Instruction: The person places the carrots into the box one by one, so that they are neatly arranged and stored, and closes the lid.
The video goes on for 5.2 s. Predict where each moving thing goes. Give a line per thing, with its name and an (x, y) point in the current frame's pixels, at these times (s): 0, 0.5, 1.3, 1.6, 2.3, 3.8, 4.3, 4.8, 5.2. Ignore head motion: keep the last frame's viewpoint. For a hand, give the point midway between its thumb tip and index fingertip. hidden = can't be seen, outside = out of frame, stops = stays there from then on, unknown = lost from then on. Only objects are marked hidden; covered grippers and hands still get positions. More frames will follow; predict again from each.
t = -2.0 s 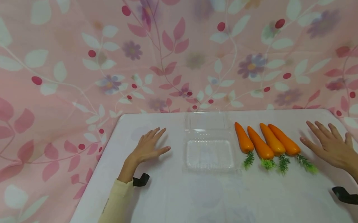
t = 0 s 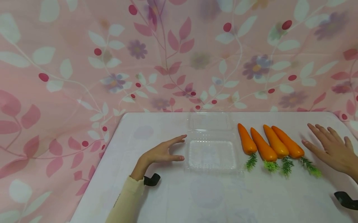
orange toy carrot: (290, 144) (290, 144) (290, 144) (290, 144) (288, 142) (301, 141) (304, 142) (307, 143) (308, 144)
right hand: (307, 134) (305, 132) (297, 138) (296, 142) (296, 146) (313, 147) unknown

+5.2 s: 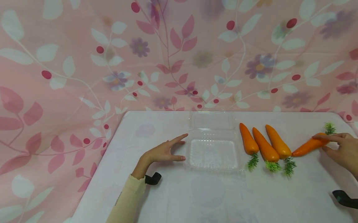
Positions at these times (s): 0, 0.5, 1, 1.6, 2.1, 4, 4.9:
orange toy carrot: (311, 145) (312, 145) (311, 145) (311, 146) (310, 145) (312, 144) (293, 136)
right hand: (325, 144) (325, 144) (322, 144) (323, 142) (323, 140) (315, 144) (292, 136)

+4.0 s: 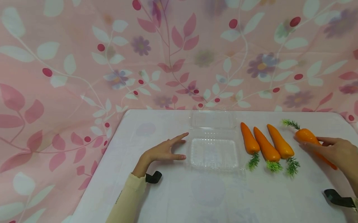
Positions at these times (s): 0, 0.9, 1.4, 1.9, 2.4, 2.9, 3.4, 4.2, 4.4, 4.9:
orange toy carrot: (313, 144) (294, 136) (282, 135) (269, 136) (254, 135) (240, 139) (229, 141) (217, 146) (216, 147) (214, 151)
right hand: (317, 144) (294, 136) (280, 136) (267, 137) (252, 139) (238, 140) (225, 143) (211, 149) (211, 150) (209, 154)

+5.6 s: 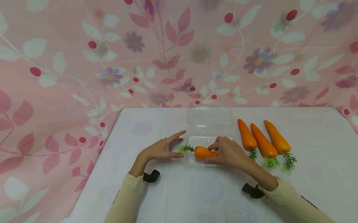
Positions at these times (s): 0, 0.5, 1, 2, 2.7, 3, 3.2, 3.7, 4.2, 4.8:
right hand: (205, 158) (204, 160) (204, 159) (206, 161) (209, 152) (215, 147) (220, 145) (228, 143) (238, 141) (248, 141)

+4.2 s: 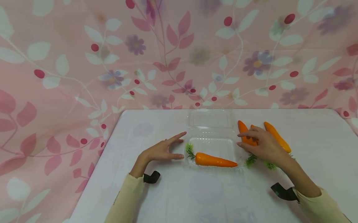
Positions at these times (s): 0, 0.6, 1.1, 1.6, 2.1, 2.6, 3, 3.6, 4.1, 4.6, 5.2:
yellow-orange toy carrot: (279, 138) (279, 138) (279, 138) (279, 138) (279, 138) (274, 139) (276, 140) (282, 140) (287, 140) (290, 141) (294, 145)
right hand: (238, 142) (248, 143) (259, 142) (267, 142) (273, 143) (277, 144) (280, 145) (288, 146) (295, 146) (302, 146) (307, 144)

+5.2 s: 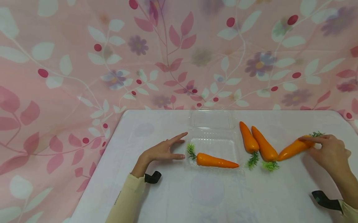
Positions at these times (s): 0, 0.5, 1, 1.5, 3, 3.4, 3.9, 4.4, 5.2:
right hand: (310, 145) (310, 143) (304, 145) (304, 144) (303, 146) (302, 147) (299, 146) (298, 145) (292, 139)

